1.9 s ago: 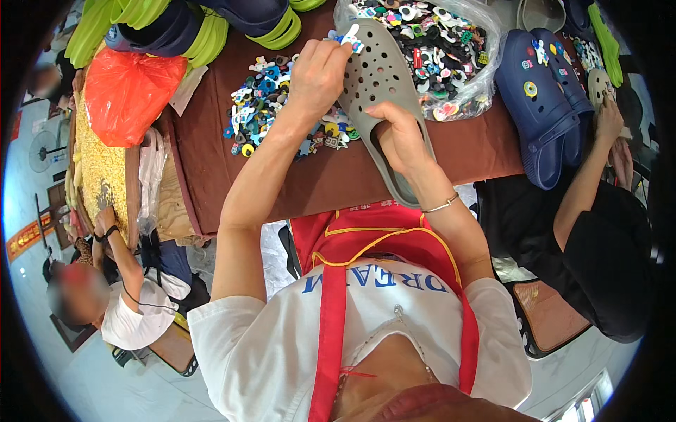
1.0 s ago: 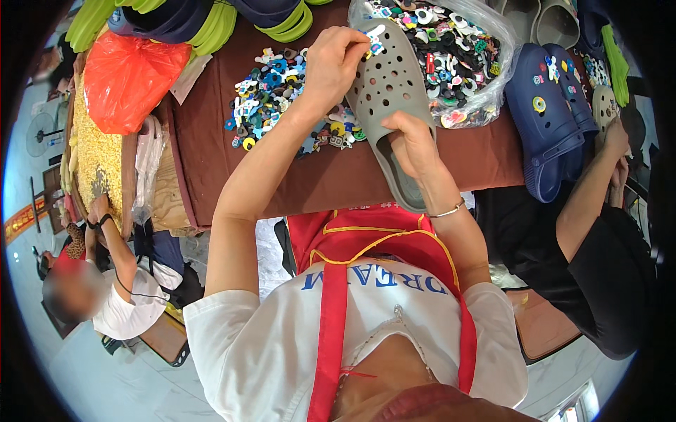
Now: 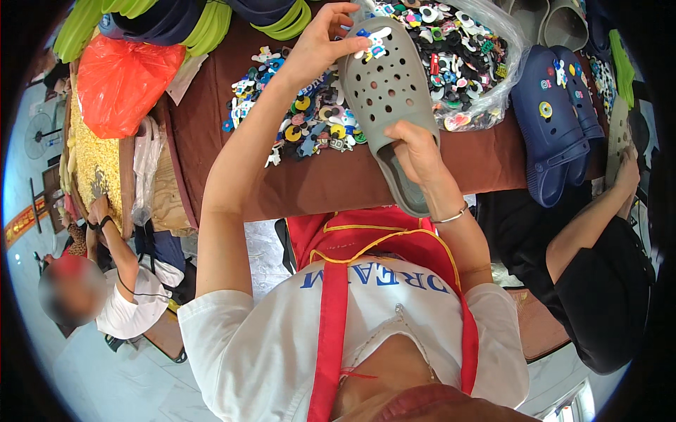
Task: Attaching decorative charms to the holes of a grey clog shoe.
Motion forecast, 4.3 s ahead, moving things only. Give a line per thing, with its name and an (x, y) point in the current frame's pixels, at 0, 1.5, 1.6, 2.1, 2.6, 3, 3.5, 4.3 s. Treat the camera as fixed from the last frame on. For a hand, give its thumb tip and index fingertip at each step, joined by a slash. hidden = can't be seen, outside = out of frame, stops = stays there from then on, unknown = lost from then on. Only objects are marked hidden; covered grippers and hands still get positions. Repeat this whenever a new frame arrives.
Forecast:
grey clog shoe: (393, 108) (410, 128) (410, 128) (409, 128) (405, 131) (408, 144) stops
white and blue puppy charm: (374, 44) (386, 70) stops
left hand: (365, 38)/(362, 20) (381, 70)/(377, 52) (381, 69)/(375, 52) (382, 75)/(374, 54) (378, 80)/(387, 53) (377, 89)/(383, 62) (373, 78)/(385, 62) (373, 96)/(384, 74)
right hand: (386, 127)/(384, 124) (412, 82)/(390, 68) (414, 83)/(392, 68) (407, 84)/(390, 74) (433, 162)/(419, 146) (448, 146)/(412, 114) (440, 150)/(400, 127) (420, 163)/(399, 94)

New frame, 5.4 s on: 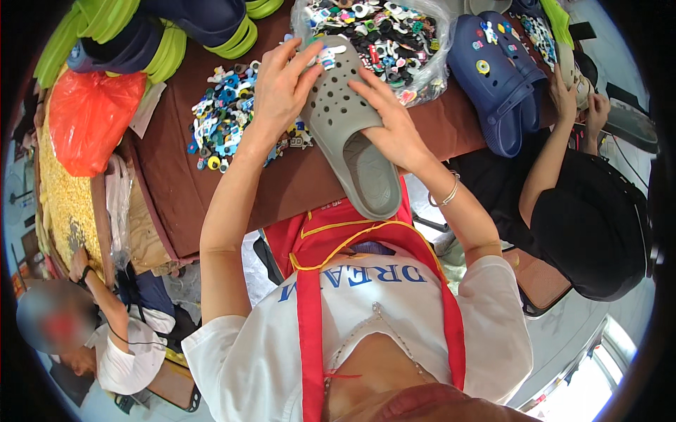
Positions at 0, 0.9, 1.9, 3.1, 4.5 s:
grey clog shoe: (348, 122) (378, 111) (381, 130) (340, 132) (339, 130)
white and blue puppy charm: (325, 56) (373, 29) (385, 50) (326, 63) (323, 64)
round yellow charm: hidden hidden hidden (294, 95) (324, 88)
left hand: (314, 69)/(315, 45) (300, 131)/(300, 107) (277, 154)/(280, 143) (287, 98)/(294, 95) (317, 99)/(317, 87)
right hand: (360, 126)/(351, 82) (411, 114)/(390, 86) (413, 129)/(400, 101) (360, 133)/(346, 107) (354, 139)/(343, 108)

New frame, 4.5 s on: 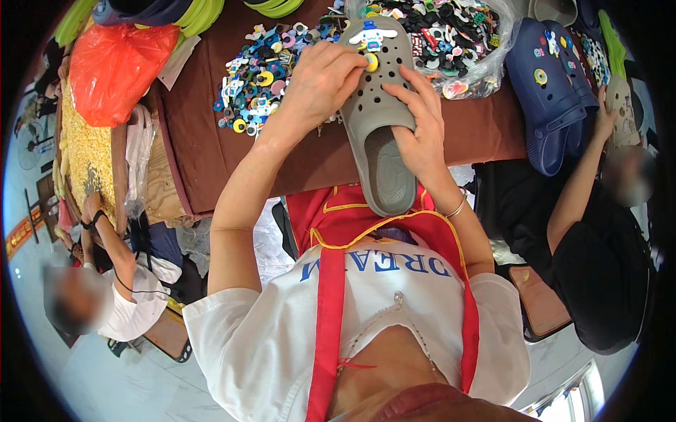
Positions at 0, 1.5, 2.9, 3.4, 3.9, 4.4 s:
round yellow charm: (370, 62) hidden (382, 72) (374, 73) (382, 74) (382, 72)
left hand: (361, 73)/(363, 61) (372, 74)/(382, 64) (377, 73)/(384, 65) (369, 77)/(382, 66) (376, 78)/(378, 66) (375, 80)/(377, 65)

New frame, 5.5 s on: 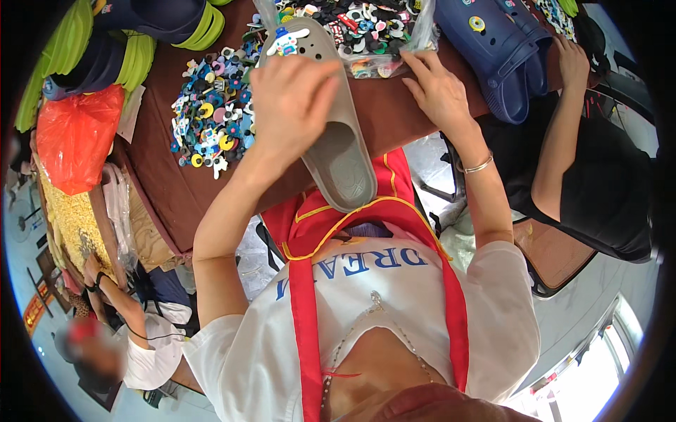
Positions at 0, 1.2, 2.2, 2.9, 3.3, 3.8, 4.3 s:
red heart charm: hidden hidden (386, 43) (266, 95) (289, 104) (296, 102) (292, 98)
left hand: (328, 80)/(328, 65) (389, 70)/(395, 69) (389, 42)/(392, 38) (259, 99)/(259, 83) (283, 103)/(282, 91) (289, 102)/(289, 91) (286, 107)/(282, 95)
right hand: (407, 79)/(404, 54) (399, 104)/(401, 92) (381, 103)/(390, 89) (390, 90)/(388, 76) (338, 131)/(332, 105) (339, 129)/(331, 103) (335, 126)/(326, 107)

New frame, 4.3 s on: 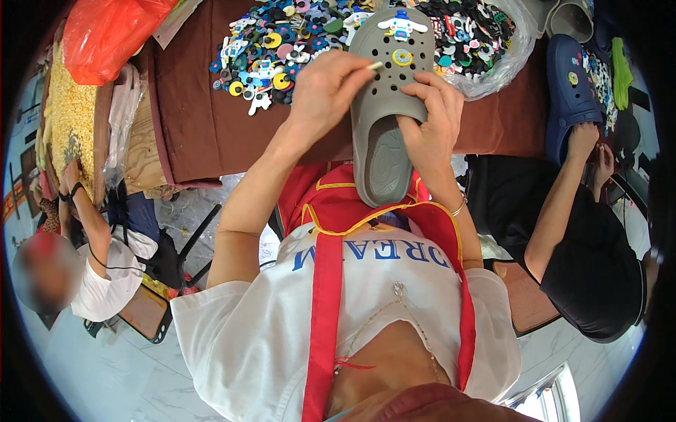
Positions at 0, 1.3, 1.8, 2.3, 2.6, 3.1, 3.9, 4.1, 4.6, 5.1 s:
red heart charm: (375, 66) (365, 62) (364, 67) (372, 86) (368, 83) (370, 85) (378, 91) (382, 91) (380, 88) (376, 88)
left hand: (366, 72)/(366, 58) (356, 76)/(368, 63) (354, 78)/(362, 68) (360, 99)/(367, 90) (358, 93)/(365, 81) (356, 92)/(363, 82) (361, 113)/(377, 93) (361, 118)/(379, 93) (360, 103)/(367, 85) (380, 96)/(368, 88)
right hand: (402, 111)/(405, 89) (407, 111)/(409, 88) (404, 112)/(409, 89) (393, 111)/(402, 85) (396, 111)/(402, 85) (396, 110)/(401, 83) (397, 112)/(403, 91) (400, 111)/(405, 93) (404, 112)/(416, 74) (404, 115)/(423, 81)

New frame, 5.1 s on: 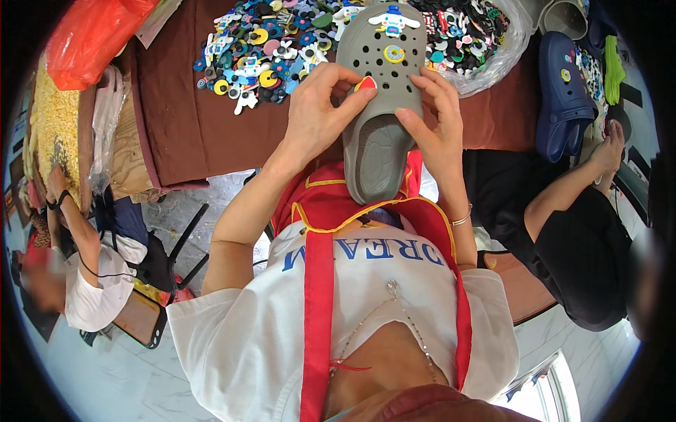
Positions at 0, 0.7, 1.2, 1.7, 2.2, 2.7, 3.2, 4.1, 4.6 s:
green and white charm: hidden hidden hidden (474, 57) (478, 58) (464, 65) (452, 68) (410, 86) (411, 86)
left hand: (371, 93)/(359, 85) (355, 94)/(356, 87) (356, 102)/(359, 95) (353, 102)/(358, 93) (351, 102)/(353, 93) (354, 107)/(356, 99) (426, 105)/(437, 96) (364, 88)/(367, 80) (336, 71)/(338, 60)
right hand: (395, 112)/(415, 77) (401, 118)/(411, 92) (454, 68)/(462, 56) (470, 61)/(468, 57) (478, 65)/(471, 53) (470, 69)/(460, 66) (461, 73)/(453, 69) (423, 82)/(417, 85) (423, 84)/(418, 86)

